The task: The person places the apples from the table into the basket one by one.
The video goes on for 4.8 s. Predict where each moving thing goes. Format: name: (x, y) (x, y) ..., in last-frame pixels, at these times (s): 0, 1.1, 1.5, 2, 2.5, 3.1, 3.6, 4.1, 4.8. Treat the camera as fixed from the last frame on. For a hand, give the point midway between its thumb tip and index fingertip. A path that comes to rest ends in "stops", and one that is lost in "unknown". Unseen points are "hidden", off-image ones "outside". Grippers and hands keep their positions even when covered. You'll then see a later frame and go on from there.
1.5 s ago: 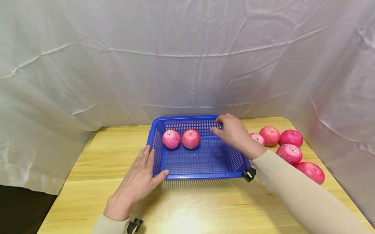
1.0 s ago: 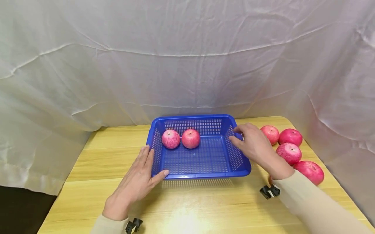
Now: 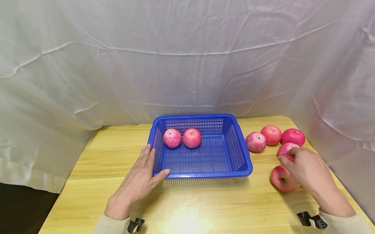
red apple: (284, 178) (276, 174) (274, 173) (274, 175) (271, 175) (270, 162) (256, 139) (225, 130) (214, 134)

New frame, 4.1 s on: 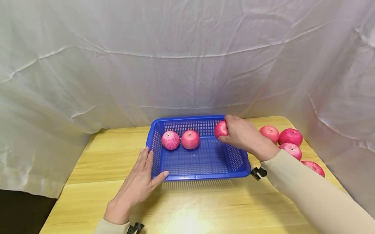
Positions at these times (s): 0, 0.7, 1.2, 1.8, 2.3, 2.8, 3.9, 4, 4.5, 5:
red apple: (223, 131) (212, 135) stops
right hand: (225, 130) (213, 133) (211, 135) (211, 134) (211, 135) (216, 134) (249, 124) (252, 125) (259, 130) (257, 137)

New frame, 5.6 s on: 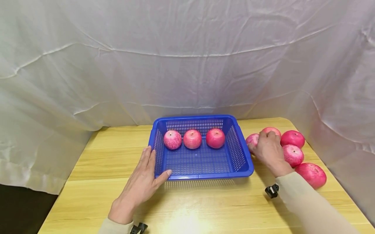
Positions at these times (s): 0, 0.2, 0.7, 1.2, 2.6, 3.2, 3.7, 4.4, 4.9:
pink striped apple: (254, 143) (254, 143) (253, 146) (257, 139) (197, 131) (185, 145) (182, 149) (180, 152) (180, 154)
right hand: (259, 139) (259, 140) (258, 143) (259, 135) (198, 130) (184, 143) (181, 148) stops

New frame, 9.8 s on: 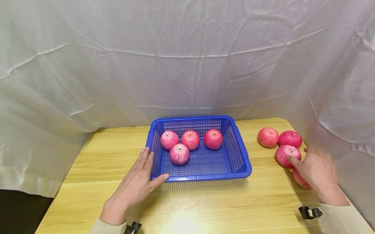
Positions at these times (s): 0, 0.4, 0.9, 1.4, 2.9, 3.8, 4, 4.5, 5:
pink striped apple: (288, 156) (286, 156) (282, 154) (278, 142) (208, 142) (201, 151) (202, 153) stops
right hand: (298, 154) (290, 157) (286, 154) (279, 141) (210, 142) (202, 147) (201, 148) stops

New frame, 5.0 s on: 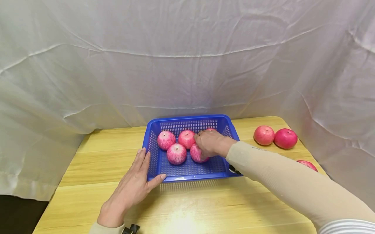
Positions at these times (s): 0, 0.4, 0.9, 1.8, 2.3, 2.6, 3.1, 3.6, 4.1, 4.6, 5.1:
large red apple: (306, 166) (306, 166) (306, 166) (306, 166) (306, 166) (306, 166) (306, 166) (306, 166) (300, 168) (285, 164) (273, 162)
right hand: (200, 150) (199, 149) (200, 145) (221, 135) (246, 134) (265, 134) (287, 145) (301, 153) (303, 164) (287, 164) (275, 163)

